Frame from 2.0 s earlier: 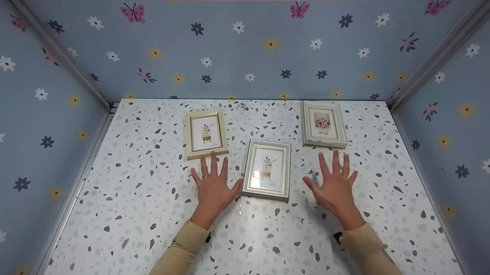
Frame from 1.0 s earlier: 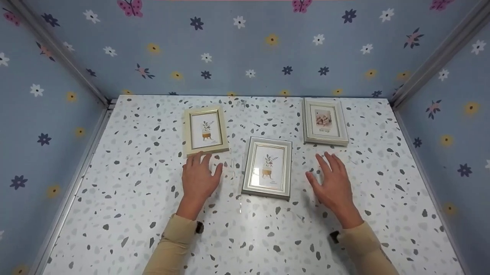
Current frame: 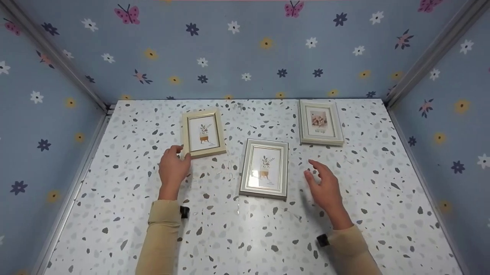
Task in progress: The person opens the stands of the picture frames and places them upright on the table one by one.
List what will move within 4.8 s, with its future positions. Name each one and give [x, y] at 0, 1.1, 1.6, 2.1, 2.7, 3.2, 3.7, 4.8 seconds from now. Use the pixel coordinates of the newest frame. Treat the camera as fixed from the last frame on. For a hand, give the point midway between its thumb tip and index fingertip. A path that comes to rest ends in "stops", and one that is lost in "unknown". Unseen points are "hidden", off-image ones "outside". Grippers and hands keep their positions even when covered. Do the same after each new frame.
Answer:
left hand: [180, 147] [180, 138] [182, 139] [182, 139] [181, 138] [182, 134] stops

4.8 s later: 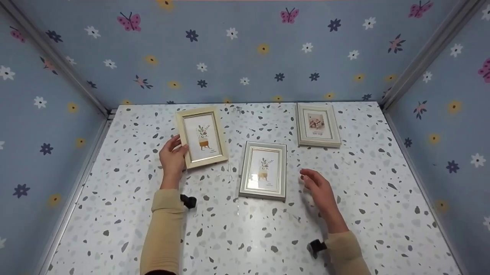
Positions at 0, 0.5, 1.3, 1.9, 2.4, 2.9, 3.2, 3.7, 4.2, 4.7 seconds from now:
cream and gold picture frame: [202, 137] [205, 136] [213, 134] [225, 142] [242, 151] [255, 159] [262, 162] [267, 166] stops
left hand: [178, 136] [180, 135] [186, 133] [198, 140] [214, 148] [226, 154] [233, 157] [237, 162] stops
right hand: [297, 169] [297, 170] [296, 170] [295, 172] [292, 171] [288, 171] [284, 168] stops

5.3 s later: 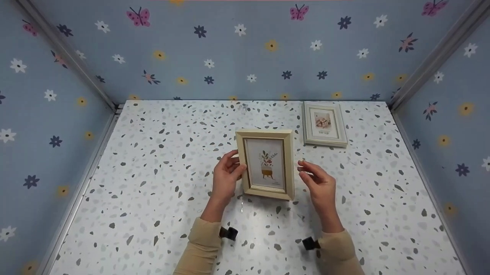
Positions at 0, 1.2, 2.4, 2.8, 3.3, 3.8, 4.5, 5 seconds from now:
cream and gold picture frame: [266, 163] [267, 171] [264, 175] [262, 175] [262, 176] [260, 175] stops
left hand: [238, 154] [250, 158] [251, 159] [249, 157] [249, 158] [248, 158] stops
right hand: [295, 164] [278, 169] [266, 175] [263, 181] [263, 185] [266, 183] [272, 182] [277, 181]

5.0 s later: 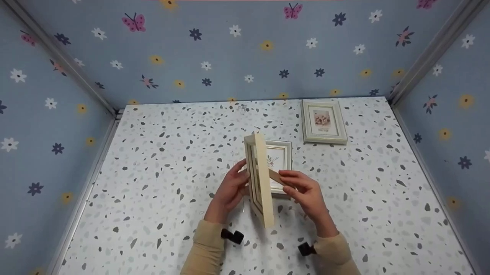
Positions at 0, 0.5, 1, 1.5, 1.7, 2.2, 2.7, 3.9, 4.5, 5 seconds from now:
cream and gold picture frame: [259, 179] [260, 178] [261, 177] [257, 173] [254, 170] [251, 165] [250, 164] [226, 159] [208, 156] [207, 152]
left hand: [246, 161] [246, 162] [245, 162] [239, 160] [234, 158] [226, 155] [222, 157] [198, 155] [182, 155] [182, 153]
right hand: [277, 180] [276, 179] [273, 179] [275, 177] [276, 175] [278, 172] [277, 161] [246, 148] [226, 143] [225, 142]

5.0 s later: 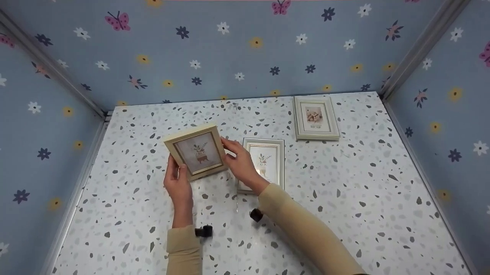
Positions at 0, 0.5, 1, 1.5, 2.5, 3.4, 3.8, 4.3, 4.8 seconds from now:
left hand: [172, 155] [173, 154] [171, 157] [167, 163] [210, 164] [238, 161] stops
right hand: [216, 142] [215, 145] [221, 146] [240, 143] [283, 152] [281, 158] [279, 159] [279, 159] [283, 158]

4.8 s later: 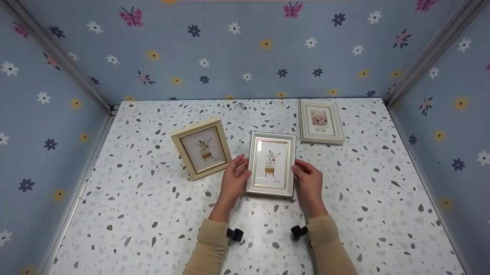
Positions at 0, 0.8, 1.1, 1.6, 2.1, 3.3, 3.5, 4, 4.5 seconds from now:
silver picture frame with plant print: [271, 164] [271, 166] [272, 167] [272, 167] [270, 168] [268, 169] [268, 168] [266, 170] [265, 172]

